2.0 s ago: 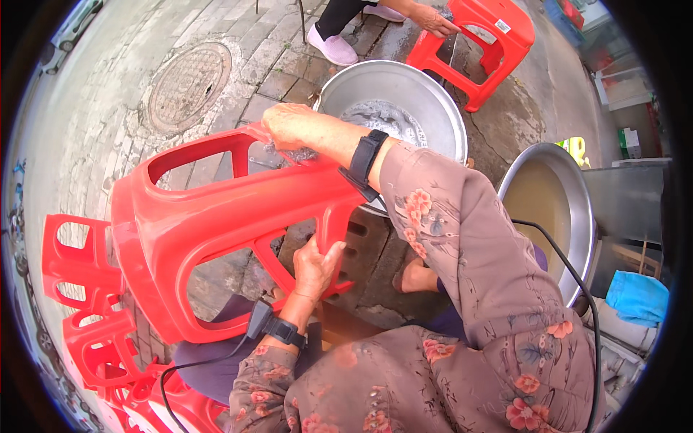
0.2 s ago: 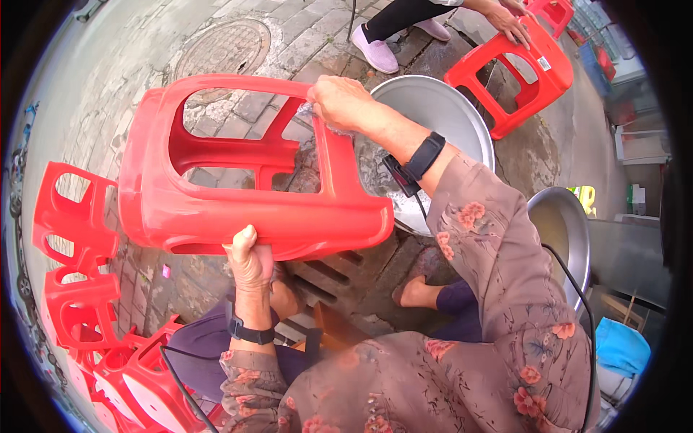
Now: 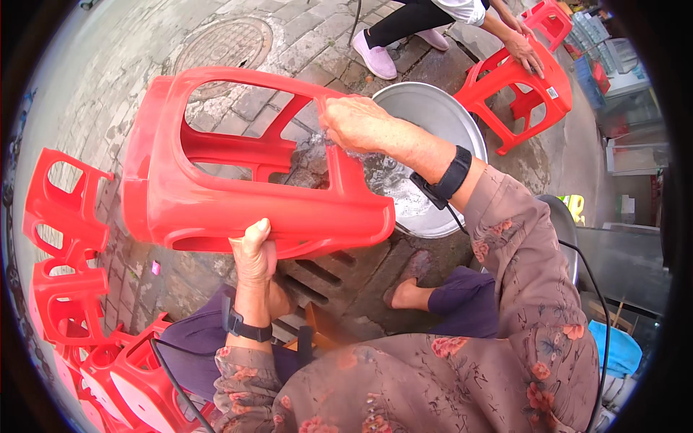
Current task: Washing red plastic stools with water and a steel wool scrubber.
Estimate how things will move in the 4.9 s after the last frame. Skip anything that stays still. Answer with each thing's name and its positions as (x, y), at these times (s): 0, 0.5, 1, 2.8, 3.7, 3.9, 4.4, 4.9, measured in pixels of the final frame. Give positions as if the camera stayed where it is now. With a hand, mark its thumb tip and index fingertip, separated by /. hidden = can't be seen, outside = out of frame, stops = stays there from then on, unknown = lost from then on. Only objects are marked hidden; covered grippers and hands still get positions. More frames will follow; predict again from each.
red plastic stool: (244, 173) (243, 174) (243, 171) (235, 170) (247, 166) (248, 160) (254, 160) (221, 176)
steel wool scrubber: (334, 141) (338, 148) (335, 117) (344, 105) (401, 163) (390, 175) (329, 149) (286, 132)
left hand: (261, 223)/(248, 197) (265, 219)/(252, 197) (269, 221)/(256, 199) (278, 224)/(263, 205) (257, 226)/(243, 203) (256, 224)/(245, 199) (264, 227)/(253, 202) (194, 235)/(200, 216)
right hand: (332, 131)/(334, 128) (332, 135)/(337, 134) (332, 110)/(330, 107) (328, 92)/(332, 86) (402, 163)/(408, 158) (386, 180)/(384, 176) (322, 144)/(324, 137) (289, 130)/(291, 126)

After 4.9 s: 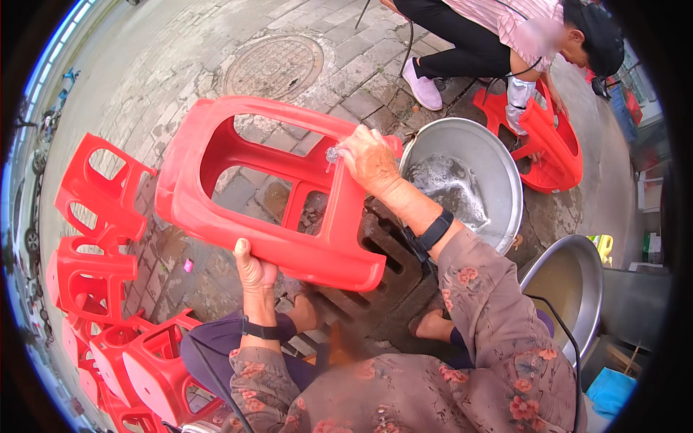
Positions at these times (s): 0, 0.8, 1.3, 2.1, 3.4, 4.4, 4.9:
red plastic stool: (271, 189) (270, 189) (271, 186) (259, 195) (260, 189) (286, 207) (284, 206)
steel wool scrubber: (338, 156) (350, 147) (366, 146) (329, 158) (437, 193) (347, 211) (357, 227)
left hand: (238, 241)/(245, 224) (227, 244)/(236, 225) (230, 243)/(239, 225) (291, 203)/(249, 175) (280, 181)/(264, 202) (352, 206)/(333, 222) (363, 228)/(344, 228)
right hand: (340, 155)/(343, 151) (352, 151)/(355, 149) (366, 152)/(369, 153) (334, 165)/(336, 161) (430, 181)/(422, 171) (358, 191)/(361, 191) (363, 207)/(366, 210)

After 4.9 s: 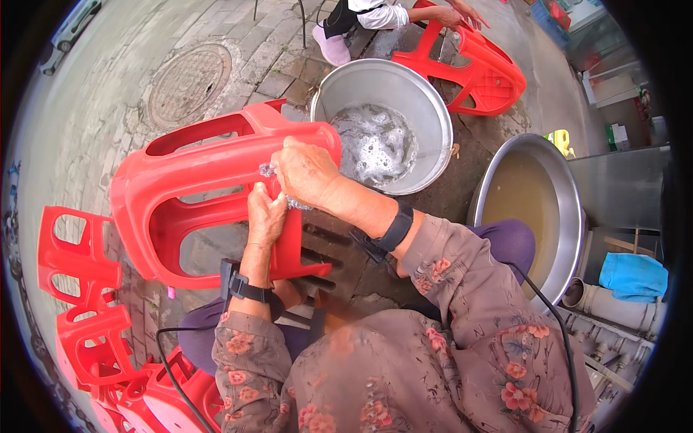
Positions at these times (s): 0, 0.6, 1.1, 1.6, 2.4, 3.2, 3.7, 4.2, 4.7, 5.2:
red plastic stool: (217, 195) (223, 190) (223, 204) (227, 205) (230, 208) (230, 205) (230, 202) stops
steel wool scrubber: (284, 187) (256, 193) (310, 166) (303, 158) (316, 170) (299, 132) (300, 125) (363, 164) (368, 159) (316, 158)
left hand: (293, 188)/(277, 195) (303, 198)/(292, 181) (311, 234)/(296, 226) (313, 242)/(300, 235) (321, 242)/(309, 235) (326, 246)/(310, 229) (325, 240)/(307, 223) (327, 245)/(312, 227) (328, 246)/(314, 233) (334, 232)/(320, 221)
right hand: (282, 167)/(287, 169) (252, 182)/(258, 181) (292, 155)/(289, 149) (284, 147)/(283, 147) (293, 155)/(289, 154) (282, 134)/(280, 136) (281, 126)/(279, 128) (348, 161)/(340, 161) (353, 157)/(345, 155) (301, 145)/(300, 140)

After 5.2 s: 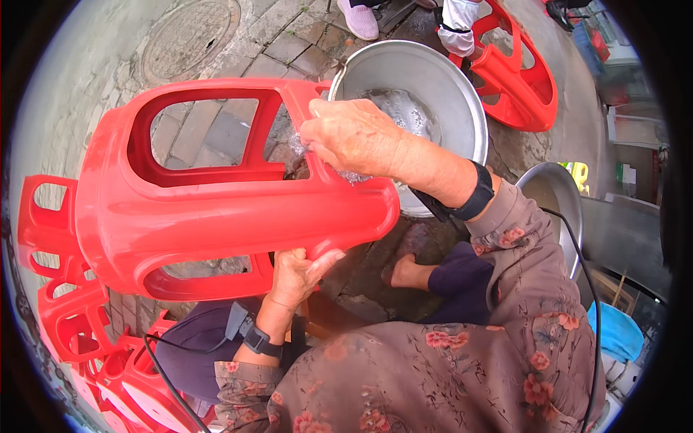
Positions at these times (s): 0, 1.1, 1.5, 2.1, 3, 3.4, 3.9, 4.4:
red plastic stool: (225, 197) (221, 194) (217, 192) (218, 192) (206, 179) (204, 180) (203, 187) (211, 178)
steel wool scrubber: (336, 165) (318, 86) (317, 99) (326, 132) (319, 189) (352, 220) (206, 194) (401, 142)
left hand: (340, 249)/(326, 235) (344, 253)/(327, 231) (343, 254)/(326, 230) (336, 252)/(319, 234) (226, 204)/(221, 192) (230, 200)/(224, 193) (245, 210)/(230, 201) (229, 203)/(216, 187)
right hand: (318, 145)/(318, 138) (296, 75)/(298, 70) (295, 89)/(293, 87) (307, 116)/(304, 114) (308, 174)/(305, 169) (338, 200)/(337, 198) (182, 163)/(186, 162) (390, 125)/(387, 123)

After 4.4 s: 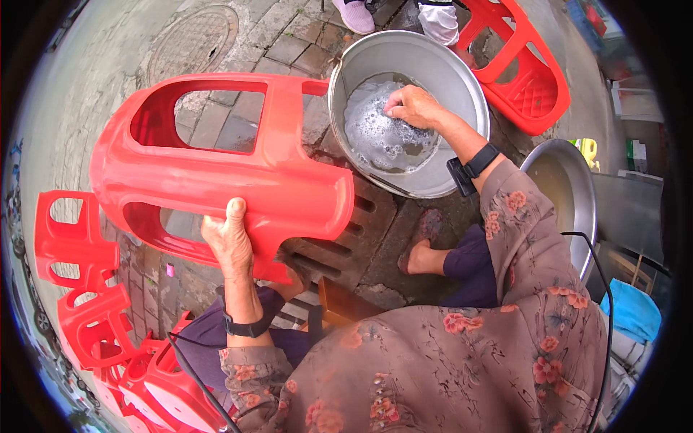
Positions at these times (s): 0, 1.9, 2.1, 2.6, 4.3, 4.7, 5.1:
red plastic stool: (222, 173) (223, 176) (221, 176) (214, 177) (208, 174) (221, 167) (220, 174)
steel wool scrubber: (406, 128) (362, 193) (308, 184) (290, 185) (230, 190) (394, 142) (382, 148)
left hand: (239, 195)/(228, 182) (248, 187)/(246, 182) (271, 190)/(262, 188) (276, 195)/(265, 190) (281, 190)/(271, 180) (268, 194)/(277, 201) (243, 186)/(258, 203)
right hand: (393, 112)/(390, 111) (335, 169)/(339, 167) (269, 156)/(279, 155) (256, 163)/(255, 161) (206, 185)/(204, 174) (372, 122)/(371, 118) (382, 151)/(380, 149)

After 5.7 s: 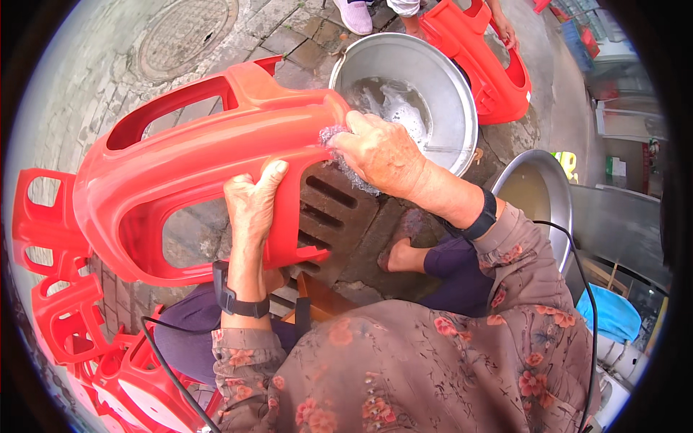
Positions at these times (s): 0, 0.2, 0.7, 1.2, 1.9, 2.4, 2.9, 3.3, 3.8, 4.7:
red plastic stool: (206, 173) (206, 175) (211, 178) (218, 179) (217, 180) (221, 179) (227, 176) (229, 177) (233, 176) (236, 164)
steel wool scrubber: (346, 160) (349, 151) (359, 153) (361, 170) (365, 180) (384, 190) (374, 198) (389, 200) (403, 187) (415, 156)
left hand: (283, 162)/(278, 169) (290, 158)/(284, 167) (300, 156)/(294, 180) (319, 162)/(300, 191) (319, 168)/(307, 191) (336, 177)/(312, 204) (345, 184)/(321, 210) (352, 188)/(330, 204) (354, 194)/(338, 198) (348, 195)/(322, 202)
right hand: (349, 151)/(341, 144) (351, 132)/(345, 126) (348, 136)/(364, 109) (362, 142)/(377, 126) (368, 146)/(384, 129) (371, 160)/(370, 152) (381, 165)/(377, 161) (394, 172)/(390, 159) (395, 149)/(397, 141) (398, 121)/(399, 117)

